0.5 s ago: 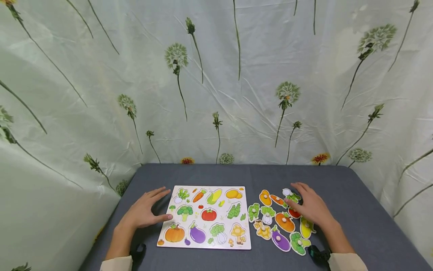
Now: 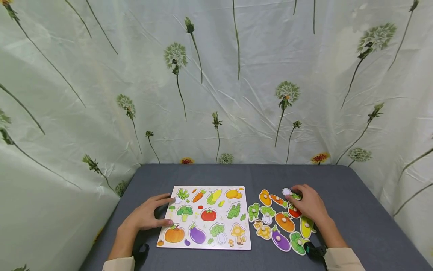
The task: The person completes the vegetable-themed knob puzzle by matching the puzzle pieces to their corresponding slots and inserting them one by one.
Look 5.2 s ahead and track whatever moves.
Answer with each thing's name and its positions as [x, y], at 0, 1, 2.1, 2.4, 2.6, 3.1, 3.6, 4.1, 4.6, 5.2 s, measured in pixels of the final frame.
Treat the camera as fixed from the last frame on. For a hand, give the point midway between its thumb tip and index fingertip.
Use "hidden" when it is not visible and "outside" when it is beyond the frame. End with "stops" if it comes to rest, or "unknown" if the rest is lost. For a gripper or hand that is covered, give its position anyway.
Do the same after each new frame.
white radish puzzle piece: [290, 195] [288, 193] [270, 189] [260, 189] [253, 189] [238, 190] [224, 189] [209, 190] [197, 190] [182, 195]
right hand: [288, 195] [291, 195] [271, 190] [261, 190] [253, 190] [237, 190] [222, 190] [207, 192] [196, 192] [181, 196]

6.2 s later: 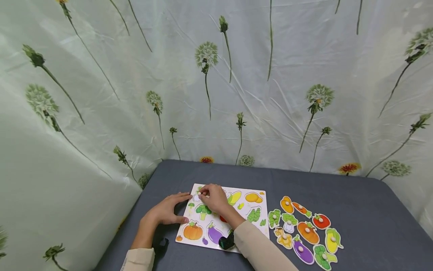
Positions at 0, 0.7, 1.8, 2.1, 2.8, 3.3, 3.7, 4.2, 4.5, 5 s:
right hand: [196, 196] [198, 195] [231, 192] [248, 193] [281, 198] [292, 203] [295, 207] [299, 210] [300, 211] [300, 207]

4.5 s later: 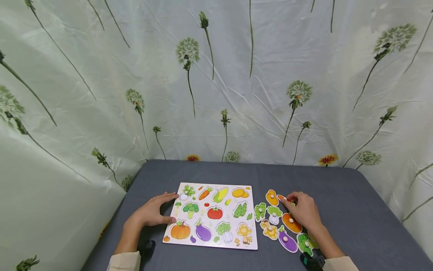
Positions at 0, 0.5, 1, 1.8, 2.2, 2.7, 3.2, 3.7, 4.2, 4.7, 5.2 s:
orange carrot puzzle piece: [286, 200] [285, 198] [284, 195] [272, 191] [263, 189] [248, 188] [238, 187] [230, 187] [222, 189] [212, 190] [206, 193]
right hand: [284, 204] [284, 200] [283, 197] [271, 194] [261, 193] [247, 191] [236, 190] [227, 190] [220, 192] [211, 193] [204, 195]

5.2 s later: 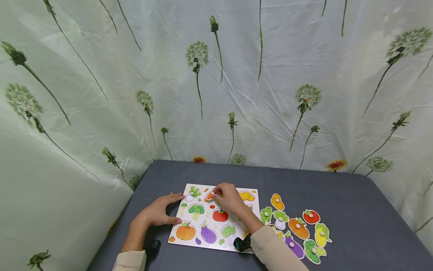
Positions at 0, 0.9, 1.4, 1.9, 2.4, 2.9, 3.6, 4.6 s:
right hand: [210, 197] [206, 197] [207, 197] [207, 198] [208, 199] [217, 195] [237, 196] [289, 207]

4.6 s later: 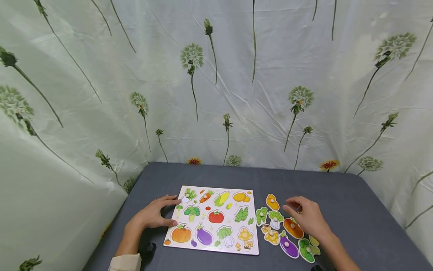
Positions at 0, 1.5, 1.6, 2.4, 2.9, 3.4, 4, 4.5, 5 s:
yellow-green corn puzzle piece: [315, 239] [315, 239] [315, 239] [315, 232] [316, 232] [314, 227] [307, 222] [297, 215] [285, 207]
right hand: [284, 207] [304, 229] [303, 228] [310, 233] [314, 236] [315, 232] [308, 223] [298, 216] [287, 208]

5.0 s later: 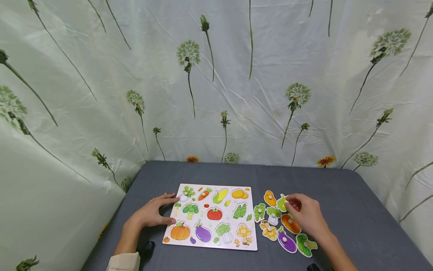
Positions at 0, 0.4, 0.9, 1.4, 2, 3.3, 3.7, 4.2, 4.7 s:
yellow-green corn puzzle piece: [283, 203] [273, 200] [261, 196] [253, 193] [240, 193] [219, 197] stops
right hand: [285, 204] [274, 201] [263, 197] [254, 194] [241, 194] [219, 195] stops

